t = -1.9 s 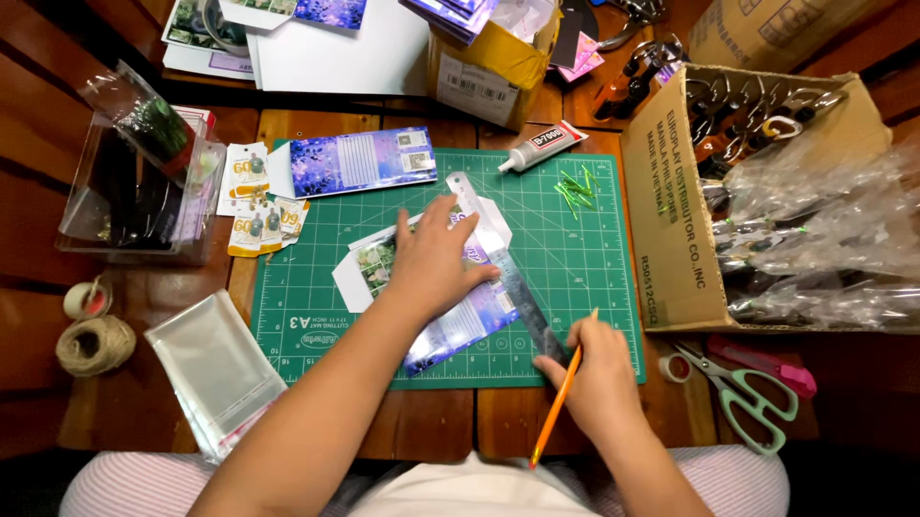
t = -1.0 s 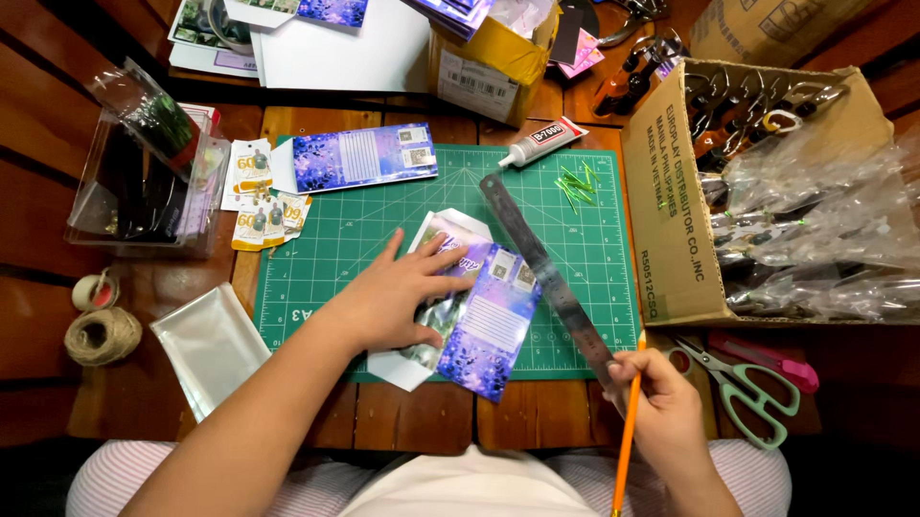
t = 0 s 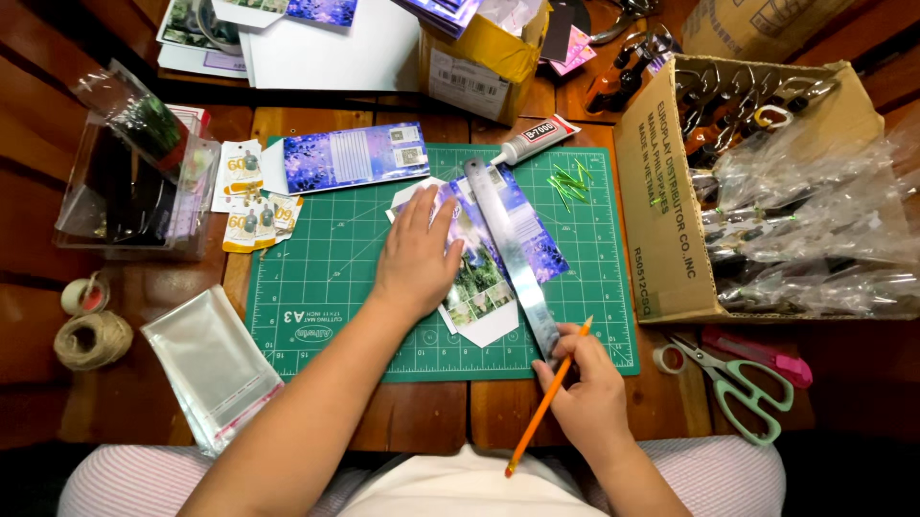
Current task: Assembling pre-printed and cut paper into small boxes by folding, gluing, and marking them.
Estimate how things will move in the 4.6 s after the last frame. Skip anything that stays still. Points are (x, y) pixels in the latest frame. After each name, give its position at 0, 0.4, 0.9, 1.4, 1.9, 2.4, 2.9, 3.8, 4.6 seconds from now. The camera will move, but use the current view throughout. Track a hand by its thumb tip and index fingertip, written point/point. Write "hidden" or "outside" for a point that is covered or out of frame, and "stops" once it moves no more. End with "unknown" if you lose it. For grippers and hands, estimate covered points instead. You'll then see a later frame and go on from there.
steel ruler: (513, 260) (494, 266) (490, 273) (493, 271) stops
left hand: (460, 241)/(452, 198) (483, 259)/(453, 196) (486, 274)/(451, 203) stops

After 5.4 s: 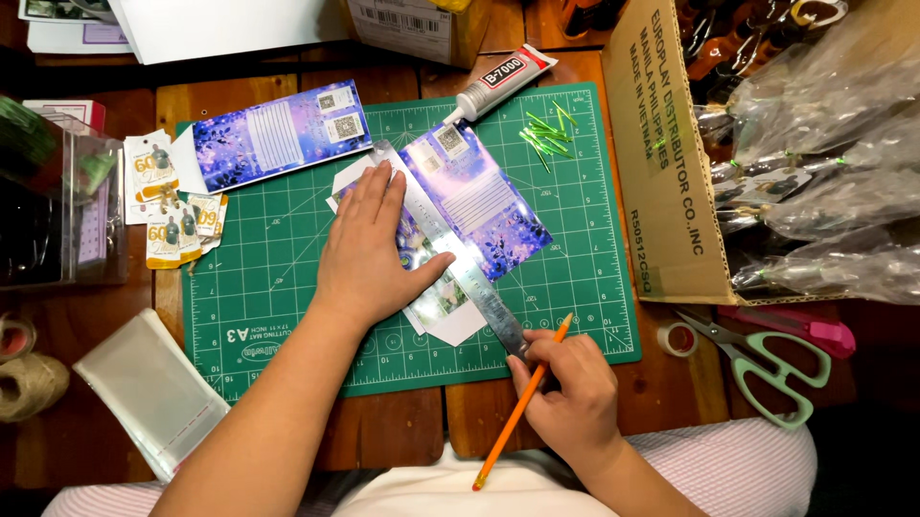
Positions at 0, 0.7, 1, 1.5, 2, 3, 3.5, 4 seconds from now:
steel ruler: (454, 254) (453, 257) (452, 257) (463, 278) (453, 269) (448, 275) (449, 274) (459, 282)
orange pencil: (525, 401) (518, 404) (518, 402) (630, 371) (479, 117) (466, 116) (493, 146) (548, 222)
left hand: (449, 257)/(400, 174) (466, 285)/(393, 171) (471, 295)/(390, 169) (470, 296)/(387, 169) (469, 298)/(389, 176) (455, 292)/(389, 174) (467, 296)/(391, 178) (472, 296)/(392, 177)
right hand: (513, 357)/(530, 363) (512, 358)/(525, 357) (511, 358)/(524, 360) (571, 300)/(543, 282) (391, 113)/(415, 138) (406, 112)/(424, 143) (429, 146)/(445, 173) (476, 211)/(493, 241)

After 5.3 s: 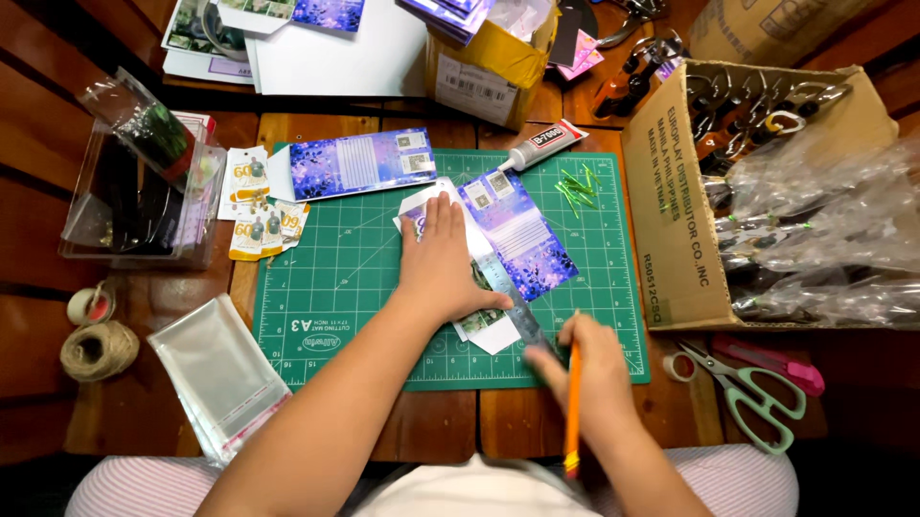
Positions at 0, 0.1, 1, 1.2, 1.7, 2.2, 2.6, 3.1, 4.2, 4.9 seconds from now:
steel ruler: (510, 294) (511, 295) (504, 286) (581, 272) (623, 262) (633, 260) stops
orange pencil: (574, 395) (566, 407) (573, 417) (625, 423) (623, 390) (749, 433) (671, 305) (645, 259) (650, 300) (650, 300)
flat purple printed box template: (489, 256) (489, 256) (490, 256) (487, 257) (497, 260) (516, 272) (538, 272) (558, 257) (565, 270) (571, 283)
folded purple paper box: (355, 164) (355, 164) (355, 164) (355, 164) (355, 164) (355, 164) (355, 164) (355, 164) (368, 163) (472, 197)
left hand: (514, 307)/(454, 201) (515, 306)/(455, 203) (480, 273)/(429, 219) (483, 280)/(439, 225) (465, 268)/(439, 222) (449, 251)/(440, 217) (478, 227)/(468, 193) (497, 213)/(486, 182) (399, 204)/(399, 121) (505, 229)/(429, 147)
right hand: (526, 353)/(560, 346) (531, 362)/(560, 361) (552, 368)/(576, 376) (608, 369)/(626, 397) (623, 354)/(633, 359) (645, 350)/(620, 365) (611, 316)/(622, 300) (601, 284)/(620, 256) (615, 330)/(627, 304) (493, 213)/(514, 167)

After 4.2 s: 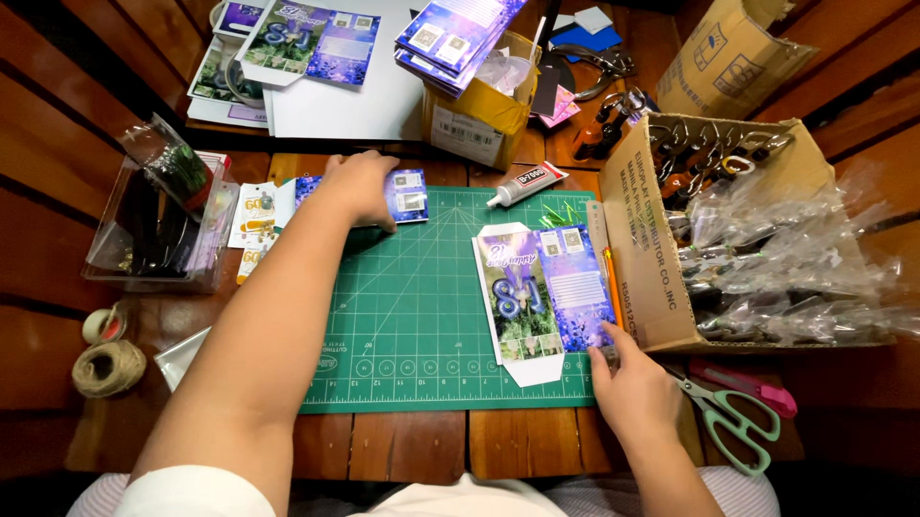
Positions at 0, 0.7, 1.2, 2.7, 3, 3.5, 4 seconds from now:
folded purple paper box: (367, 198) (454, 225) (447, 246) (456, 308) (458, 308) (453, 307) (452, 314)
left hand: (394, 235)/(395, 162) (487, 253)/(420, 182) (457, 230)/(441, 204) (444, 244)/(435, 221) (438, 243)/(430, 228) (436, 245)/(422, 237) (430, 247)/(418, 245)
right hand: (594, 352)/(604, 328) (476, 240)/(494, 200) (483, 233)/(487, 216) (482, 230)/(489, 234) (481, 234)/(488, 240) (482, 234)/(485, 231) (487, 234)/(489, 231)

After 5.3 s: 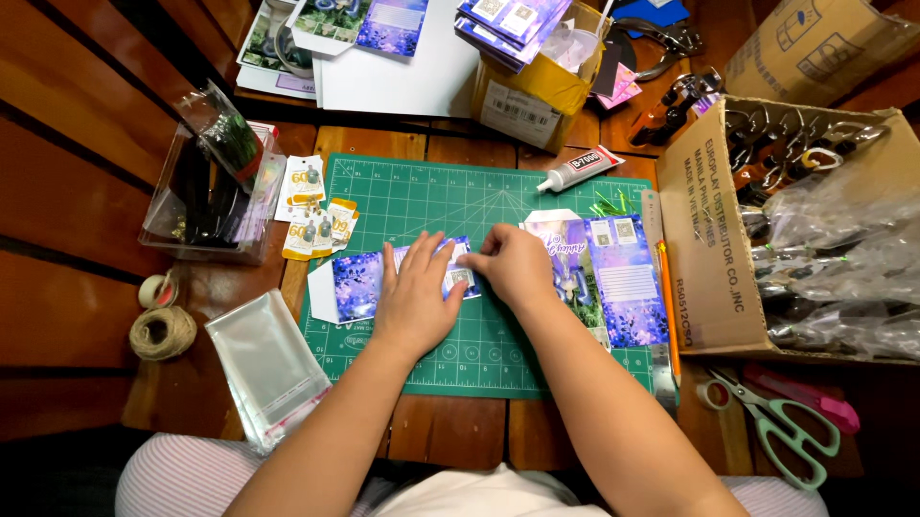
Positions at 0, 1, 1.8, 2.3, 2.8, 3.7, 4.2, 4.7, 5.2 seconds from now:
left hand: (465, 285)/(451, 246) (465, 287)/(451, 246) (480, 305)/(452, 243) (471, 297)/(448, 244) (468, 300)/(448, 245) stops
right hand: (461, 262)/(485, 256) (472, 233)/(489, 240) (486, 237)/(470, 226) (488, 259)/(471, 234) (485, 264)/(461, 222) (484, 261)/(474, 221) (471, 262)/(463, 238) (462, 264)/(455, 240) (462, 269)/(451, 255)

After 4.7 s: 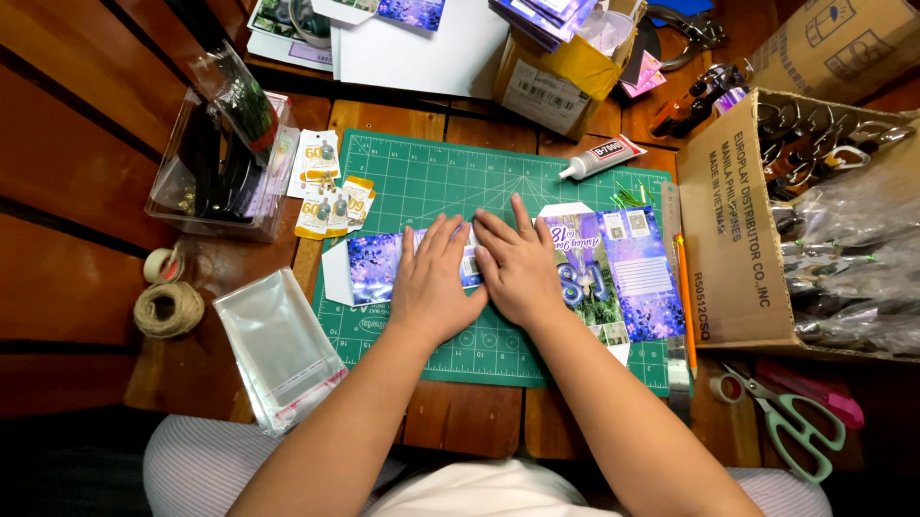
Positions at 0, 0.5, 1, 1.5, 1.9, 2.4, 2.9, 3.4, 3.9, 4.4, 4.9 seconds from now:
left hand: (482, 286)/(466, 229) (484, 289)/(464, 227) (486, 289)/(465, 226) (489, 291)/(465, 226) (489, 288)/(464, 226) (487, 287)/(464, 226) (486, 286)/(465, 226) (484, 289)/(465, 226) (491, 287)/(464, 226) (487, 290)/(464, 227) (470, 268)/(464, 226)
right hand: (479, 249)/(472, 224) (479, 254)/(468, 239) (485, 272)/(473, 266) (491, 273)/(479, 274) (492, 256)/(482, 241) (482, 260)/(483, 239) (481, 258)/(483, 230) (478, 253)/(482, 224) (513, 247)/(522, 250) (485, 261)/(480, 237) (491, 251)/(480, 221)

